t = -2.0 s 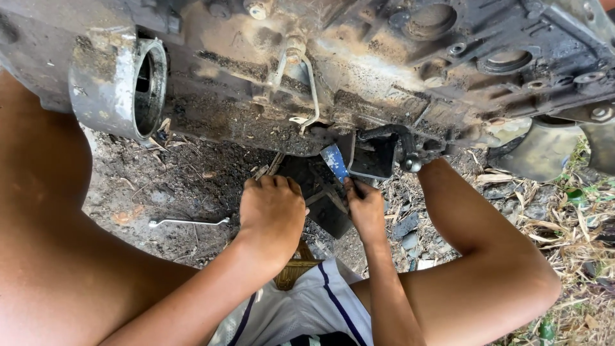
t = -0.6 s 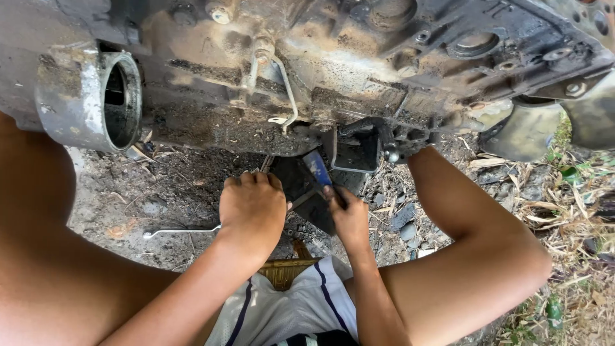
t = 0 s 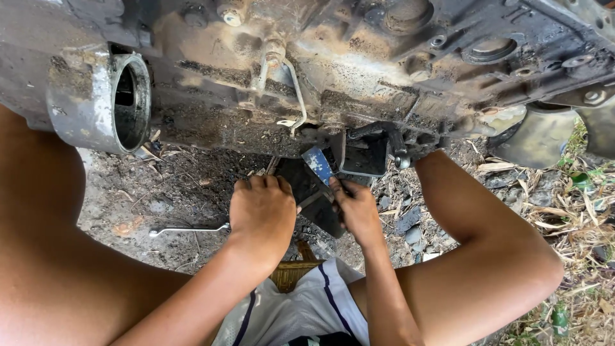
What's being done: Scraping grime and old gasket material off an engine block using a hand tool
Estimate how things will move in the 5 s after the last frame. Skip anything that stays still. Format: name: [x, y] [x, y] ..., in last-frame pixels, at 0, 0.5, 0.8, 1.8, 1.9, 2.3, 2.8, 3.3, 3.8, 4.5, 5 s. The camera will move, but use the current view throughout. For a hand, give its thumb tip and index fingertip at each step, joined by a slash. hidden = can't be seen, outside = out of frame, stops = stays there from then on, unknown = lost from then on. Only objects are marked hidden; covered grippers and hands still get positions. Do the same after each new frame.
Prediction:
blue-bladed hand scraper: [328, 177] [324, 173] [319, 172] [328, 170] [326, 170] [323, 166] [311, 166] [326, 174] [310, 173] [318, 167] [313, 177]
left hand: [281, 207]/[271, 192] [285, 211]/[273, 194] [293, 211]/[272, 192] [288, 207]/[273, 186] [293, 197]/[283, 170] [294, 163]/[288, 131] [293, 160]/[288, 129] [291, 162]/[285, 132] [292, 165]/[286, 132] [297, 183]/[285, 147] [286, 197]/[269, 170]
right hand: [332, 181]/[330, 199] [327, 177]/[325, 192] [326, 176]/[322, 189] [333, 176]/[327, 195] [332, 174]/[326, 194] [326, 174]/[323, 183] [314, 171]/[314, 180] [327, 177]/[322, 189] [315, 177]/[311, 193] [321, 175]/[315, 184] [316, 185]/[312, 194]

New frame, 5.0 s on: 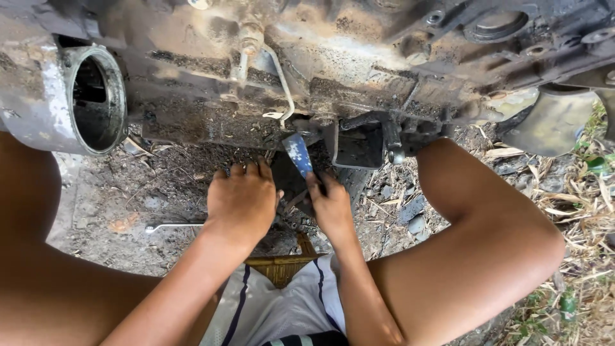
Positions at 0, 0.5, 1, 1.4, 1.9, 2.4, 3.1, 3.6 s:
blue-bladed hand scraper: [307, 170] [324, 180] [307, 194] [299, 169] [319, 175] [326, 168] [328, 149] [324, 150]
left hand: [277, 192]/[259, 164] [265, 197]/[260, 172] [302, 190]/[286, 164] [301, 186]/[303, 187] [323, 194]/[322, 187] [322, 195]/[321, 206] [327, 176]/[332, 180] [314, 170]/[323, 172]
right hand: [309, 179]/[306, 188] [323, 197]/[327, 188] [312, 232]/[316, 197] [307, 231]/[303, 216] [326, 184]/[304, 171] [331, 199]/[324, 186] [332, 202]/[323, 190] [334, 184]/[317, 174]

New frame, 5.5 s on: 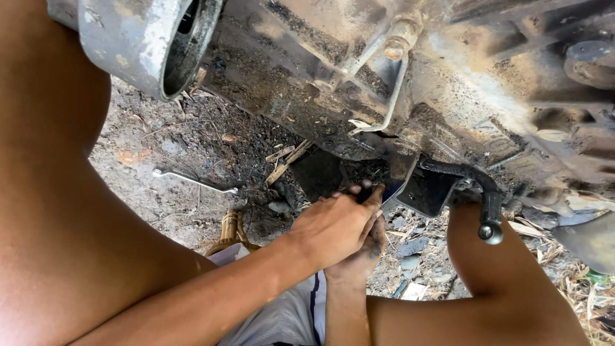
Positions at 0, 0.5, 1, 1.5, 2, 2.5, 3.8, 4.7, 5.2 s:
blue-bladed hand scraper: [377, 196] [385, 176] [373, 194] [374, 198] [369, 178] [385, 172] [387, 196] [396, 204] [397, 172]
left hand: [364, 215]/[370, 207] [386, 199]/[394, 178] [330, 206]/[339, 189] [369, 212]/[372, 216] [364, 198]/[372, 199] [381, 201]/[376, 207] [388, 200]/[390, 183] [377, 228]/[374, 216] [338, 249]/[327, 244]
right hand: [372, 203]/[354, 198] [373, 215]/[352, 211] [387, 222]/[355, 222] [370, 216]/[352, 207] [367, 197]/[356, 183] [370, 189]/[360, 186] [378, 226]/[391, 200] [385, 229]/[389, 210] [394, 197]/[398, 189]

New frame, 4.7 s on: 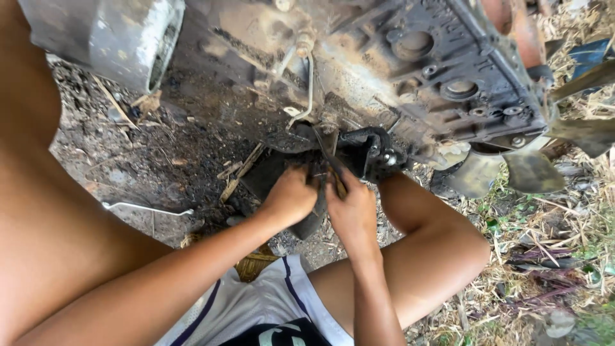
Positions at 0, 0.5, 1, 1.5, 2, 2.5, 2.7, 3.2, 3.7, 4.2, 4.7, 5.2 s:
blue-bladed hand scraper: [330, 161] [326, 142] [328, 140] [323, 137] [318, 135] [316, 140] [321, 139] [323, 139] [322, 145] [315, 153] [325, 200] [310, 169]
left hand: [321, 187]/[317, 184] [295, 219]/[285, 221] [292, 208]/[282, 210] [288, 206]/[280, 203] [278, 204]/[272, 203] [279, 200]/[272, 199] [278, 199]/[271, 199] [279, 200]/[271, 199] [274, 198]/[267, 198] [268, 199]/[261, 198] [294, 163]/[279, 169] [313, 169]/[305, 173]
right hand: [326, 181]/[326, 169] [328, 160]/[330, 156] [331, 150]/[332, 150] [327, 146]/[328, 147] [321, 146]/[322, 147] [320, 150]/[323, 152] [320, 147]/[322, 146] [323, 155]/[324, 154] [324, 157]/[324, 155] [313, 173]/[314, 169] [328, 227]/[327, 224] [300, 206]/[311, 191]

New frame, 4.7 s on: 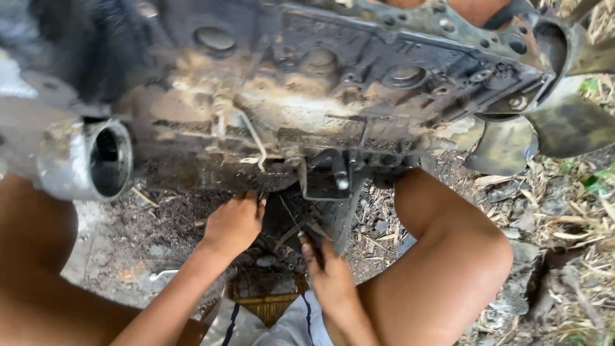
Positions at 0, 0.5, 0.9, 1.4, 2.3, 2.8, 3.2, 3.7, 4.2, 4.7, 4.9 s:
blue-bladed hand scraper: [299, 231] [286, 204] [285, 206] [285, 207] [282, 209] [291, 203] [282, 213] [289, 211] [289, 213] [281, 206] [285, 208]
left hand: [260, 208]/[252, 217] [286, 204]/[286, 209] [286, 209]/[284, 216] [291, 207]/[293, 216] [284, 206]/[286, 219] [293, 198]/[300, 205] [283, 211]/[284, 221] [290, 206]/[292, 224] [285, 209]/[291, 220] [291, 206]/[282, 226] [299, 208]/[281, 219]
right hand: [307, 255]/[310, 252] [283, 242]/[296, 222] [281, 244]/[284, 227] [283, 244]/[294, 234] [286, 242]/[284, 234] [288, 236]/[294, 217] [287, 244]/[288, 231] [299, 242]/[297, 226] [297, 234]/[297, 225] [287, 228]/[283, 240] [286, 229]/[278, 243]

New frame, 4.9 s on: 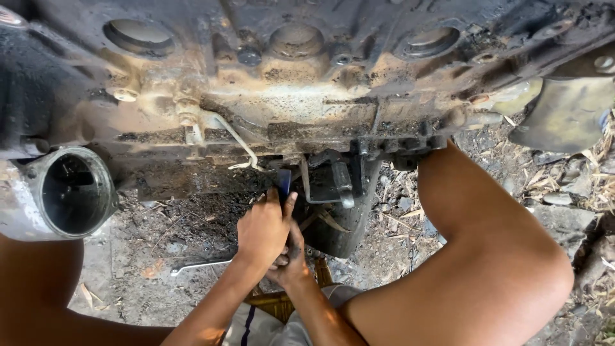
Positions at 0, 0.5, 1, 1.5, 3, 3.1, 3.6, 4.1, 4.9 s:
left hand: [297, 197]/[281, 207] [285, 193]/[280, 214] [286, 201]/[284, 195] [283, 201]/[282, 193] [285, 206]/[286, 207] [280, 205]/[282, 205] [283, 204]/[284, 197] [290, 202]/[291, 196] [282, 201]/[282, 193]
right hand: [288, 217]/[280, 234] [266, 235]/[271, 210] [273, 214]/[268, 209] [288, 191]/[282, 222] [293, 194]/[284, 221] [288, 192]/[273, 214] [284, 202]/[290, 199] [292, 203]/[298, 201] [288, 192]/[282, 214]

